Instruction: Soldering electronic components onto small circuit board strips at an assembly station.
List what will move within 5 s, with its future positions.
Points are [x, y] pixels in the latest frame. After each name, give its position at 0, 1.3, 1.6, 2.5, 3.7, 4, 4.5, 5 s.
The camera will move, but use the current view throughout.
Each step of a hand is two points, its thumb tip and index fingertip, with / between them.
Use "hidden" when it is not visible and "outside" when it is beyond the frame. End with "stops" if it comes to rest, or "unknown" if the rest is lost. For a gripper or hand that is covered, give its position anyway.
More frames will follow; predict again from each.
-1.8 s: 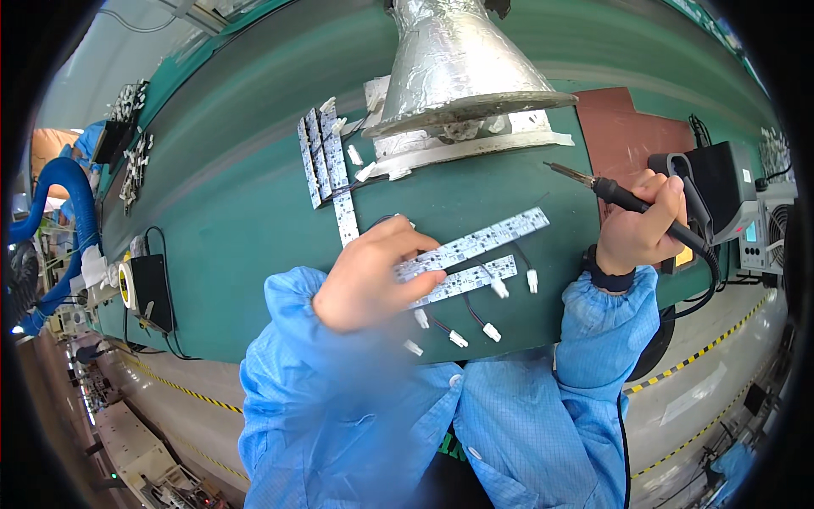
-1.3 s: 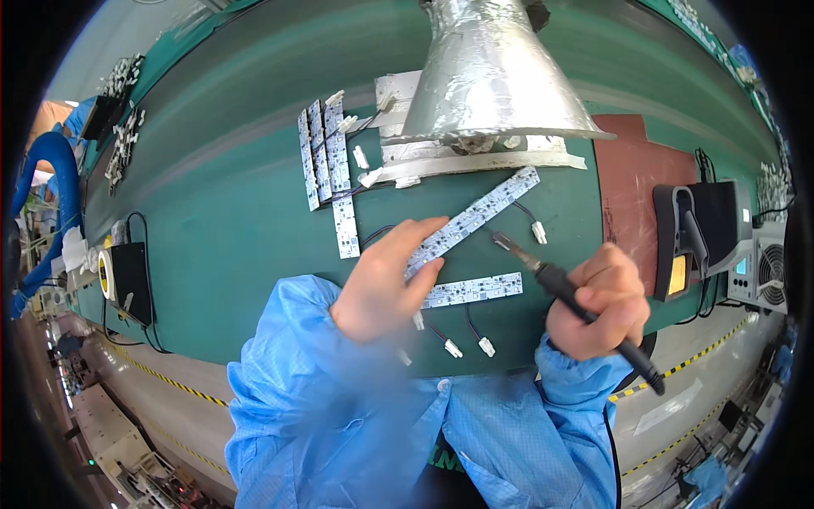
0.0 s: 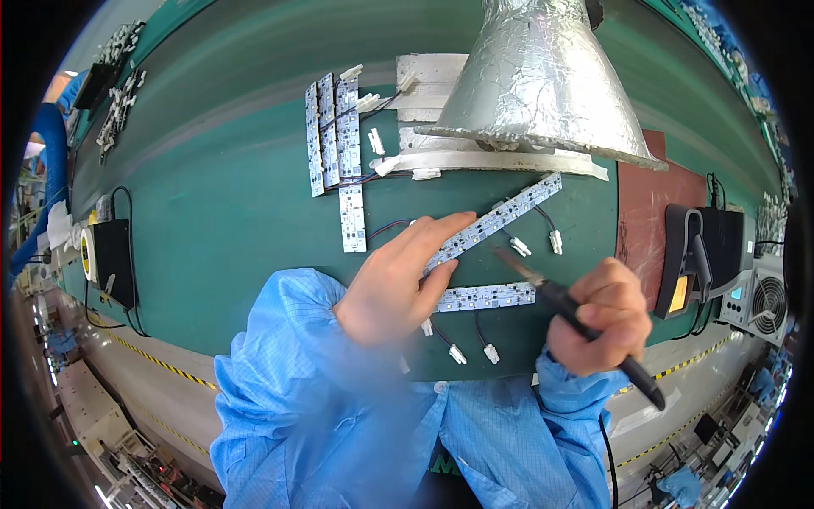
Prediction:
soldering iron: [572, 312] [590, 270] [621, 265] [626, 244] [628, 241] [629, 241] [649, 238] [650, 233]
wired circuit board strip: [490, 223] [493, 220] [495, 220] [500, 218] [502, 215] [503, 215] [502, 219] [359, 232]
left hand: [450, 263]/[465, 217] [446, 266]/[465, 221] [447, 268]/[466, 224] [441, 272]/[463, 229] [441, 270]/[463, 227] [442, 270]/[464, 227] [445, 274]/[465, 230] [312, 322]/[293, 283]
right hand: [622, 326]/[590, 316] [641, 266]/[606, 274] [680, 265]/[640, 276] [674, 235]/[639, 248] [674, 230]/[639, 243] [675, 230]/[642, 242] [698, 230]/[666, 242] [691, 224]/[668, 237]

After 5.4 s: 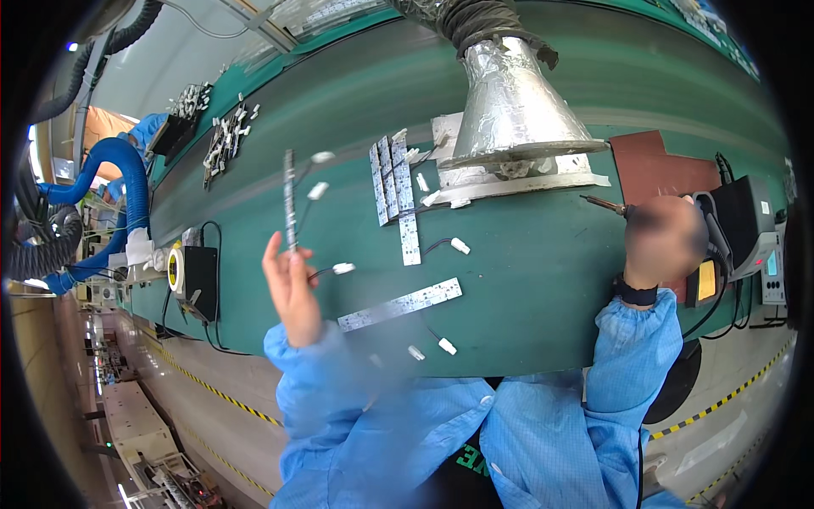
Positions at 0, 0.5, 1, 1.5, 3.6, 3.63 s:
soldering iron: [646, 219] [649, 219] [648, 219] [648, 219] [537, 298] [537, 298]
wired circuit board strip: [290, 210] [342, 214] stops
wired circuit board strip: [401, 305] [401, 305] [401, 305] [401, 305] [505, 246] [505, 246]
pair of circuit board strips: [383, 181] [381, 181] [352, 185] [281, 248] [288, 238] [288, 238]
left hand: [295, 256]/[279, 233] [403, 208]/[374, 184] [338, 208]/[341, 190] [285, 274]/[273, 257] [475, 290]/[487, 250] [476, 290]/[487, 250]
right hand: [685, 198]/[666, 219] [682, 196]/[663, 218] [683, 196]/[664, 219] [683, 194]/[665, 219] [562, 299]/[559, 306] [562, 298]/[560, 306]

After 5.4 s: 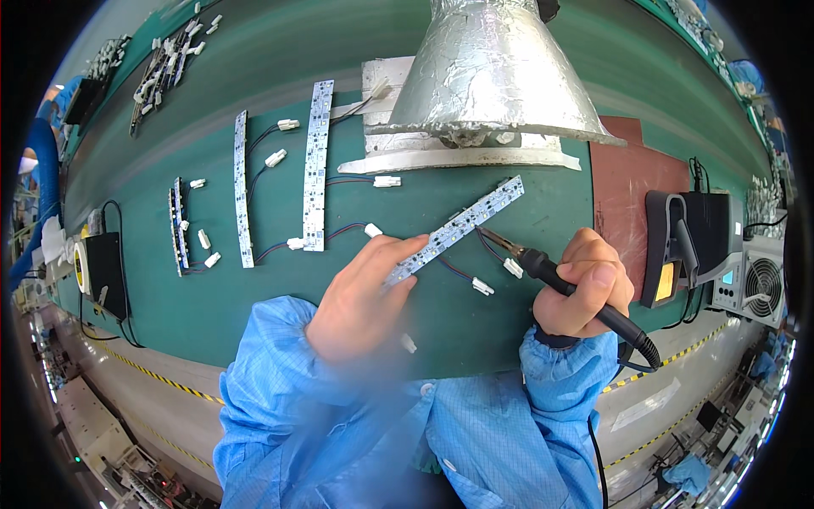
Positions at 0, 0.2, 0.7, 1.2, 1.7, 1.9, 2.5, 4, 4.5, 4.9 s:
soldering iron: [557, 280] [560, 280] [593, 265] [599, 240] [596, 241] [597, 239] [596, 238] [619, 235] stops
wired circuit board strip: [242, 188] [242, 188] [242, 188] [242, 188] [242, 188] [242, 188] [242, 188] [235, 173] [261, 141] [283, 158]
wired circuit board strip: [453, 230] [453, 230] [453, 230] [448, 231] [448, 235] [445, 233] [451, 231] [291, 169] stops
left hand: [409, 283]/[422, 239] [408, 284]/[425, 239] [410, 282]/[422, 240] [403, 283]/[414, 241] [399, 286]/[415, 242] [397, 286]/[412, 242] [398, 286]/[416, 241] [240, 212]/[224, 192] [262, 183]/[251, 161] [217, 224]/[197, 196]
right hand: [604, 264]/[571, 276] [607, 263]/[574, 277] [648, 256]/[608, 270] [648, 223]/[612, 241] [647, 225]/[612, 243] [646, 222]/[611, 241] [648, 221]/[612, 238] [665, 215]/[636, 236] [661, 212]/[636, 234] [660, 210]/[637, 221]

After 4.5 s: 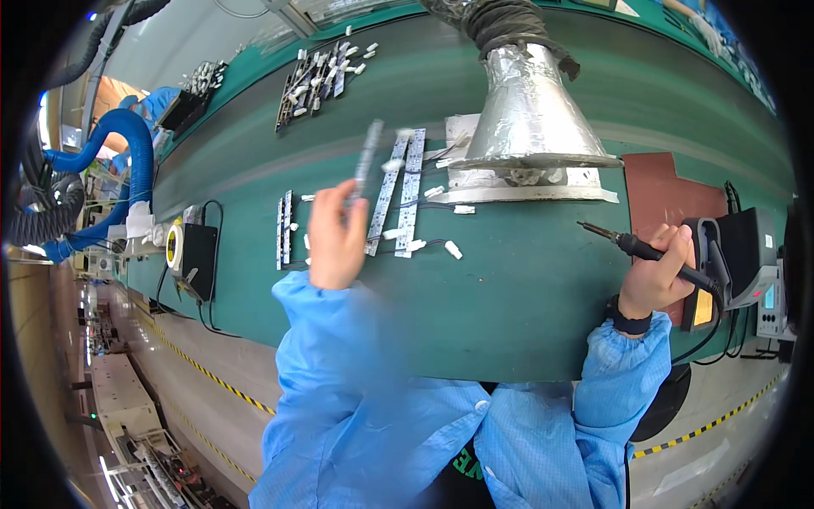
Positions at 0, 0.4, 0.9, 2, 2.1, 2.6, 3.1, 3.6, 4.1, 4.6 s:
soldering iron: [646, 252] [650, 251] [646, 249] [647, 259] [650, 261] [656, 271] [650, 262] stops
wired circuit board strip: [361, 172] [378, 188] [378, 188] hidden hidden hidden hidden hidden hidden hidden
pair of circuit board strips: [284, 230] [284, 230] [344, 191] hidden hidden hidden hidden hidden hidden hidden
small bundle of circuit board strips: hidden hidden hidden [252, 196] [242, 172] [242, 108] [250, 106] stops
large bundle of circuit board strips: [315, 81] [315, 81] [315, 81] [315, 81] [315, 81] [315, 81] [331, 60] [357, 54] [366, 47] [374, 49]
left hand: [361, 204]/[353, 186] [320, 230]/[306, 205] [345, 212]/[338, 196] [269, 215]/[262, 212] [257, 191]/[252, 190] [277, 108]/[272, 93] [327, 69]/[303, 71] [374, 70]/[343, 62] [383, 65]/[348, 59] [381, 62]/[345, 55]
right hand: [682, 227]/[662, 252] [683, 228]/[664, 240] [684, 224]/[663, 251] [682, 237]/[663, 255] [684, 241]/[665, 260] [690, 249]/[668, 269] [689, 241]/[666, 265] [681, 242]/[660, 262] stops

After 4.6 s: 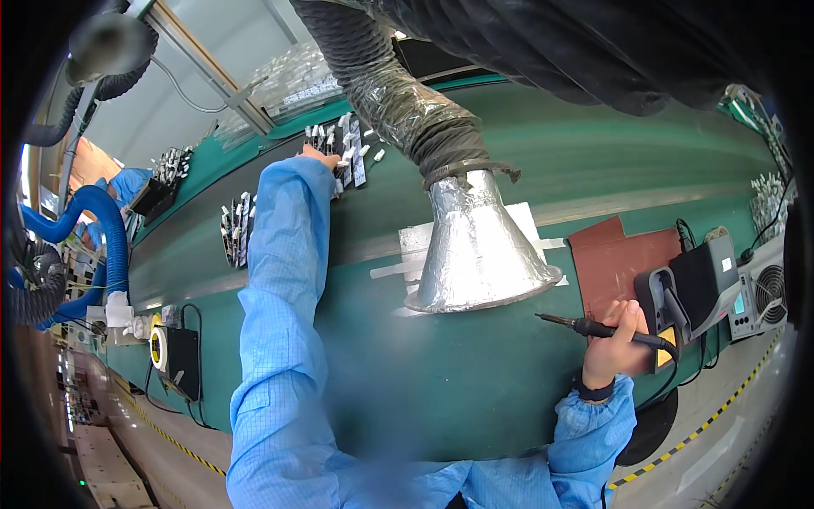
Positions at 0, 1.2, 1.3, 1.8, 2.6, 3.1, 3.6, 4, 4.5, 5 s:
soldering iron: [602, 331] [604, 323] [603, 322] [602, 321] [603, 326] [602, 323] [604, 324] [609, 335] [509, 401] [503, 399]
large bundle of circuit board strips: [331, 153] [243, 249] [214, 297] [240, 359] stops
wired circuit board strip: hidden [361, 158] [361, 158] [361, 158] [344, 194] [443, 398] [486, 406] [475, 351] [467, 350] [467, 349]
wired circuit board strip: hidden [371, 160] [371, 160] [371, 160] [350, 187] [446, 398] [481, 409] stops
left hand: [338, 159]/[304, 152] [228, 249]/[223, 230] [207, 304]/[195, 281] [259, 335]/[238, 289] [340, 190]/[336, 189] [405, 416]/[420, 398] [451, 411]/[468, 387] [449, 359]/[458, 334] [451, 363]/[462, 339] [451, 365]/[462, 341]
right hand: [633, 301]/[613, 326] [633, 292]/[616, 319] [632, 290]/[615, 318] [633, 288]/[619, 319] [628, 291]/[614, 319] [632, 289]/[616, 316] [637, 291]/[618, 317] [648, 313]/[624, 333] [527, 398]/[527, 400] [516, 396]/[520, 398]

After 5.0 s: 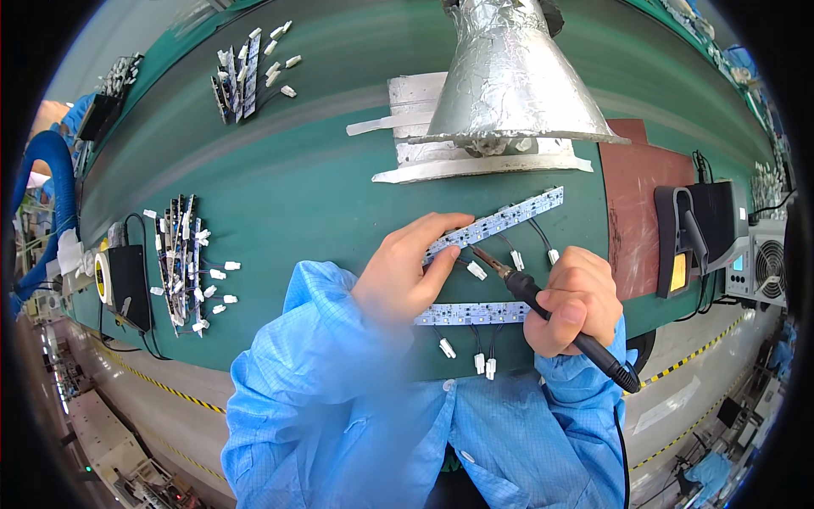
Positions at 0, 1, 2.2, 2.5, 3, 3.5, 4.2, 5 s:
soldering iron: [539, 300] [604, 273] [586, 270] [624, 256] [622, 244] [621, 244] [646, 241] [633, 239]
wired circuit board strip: [491, 225] [494, 224] [496, 223] [497, 223] [497, 222] [494, 223] [453, 249] [322, 198]
right hand: [564, 296]/[555, 301] [649, 269]/[618, 275] [619, 254]/[597, 269] [665, 245]/[633, 257] [657, 220]/[629, 236] [655, 222]/[626, 235] [685, 227]/[655, 239] [672, 217]/[645, 238]

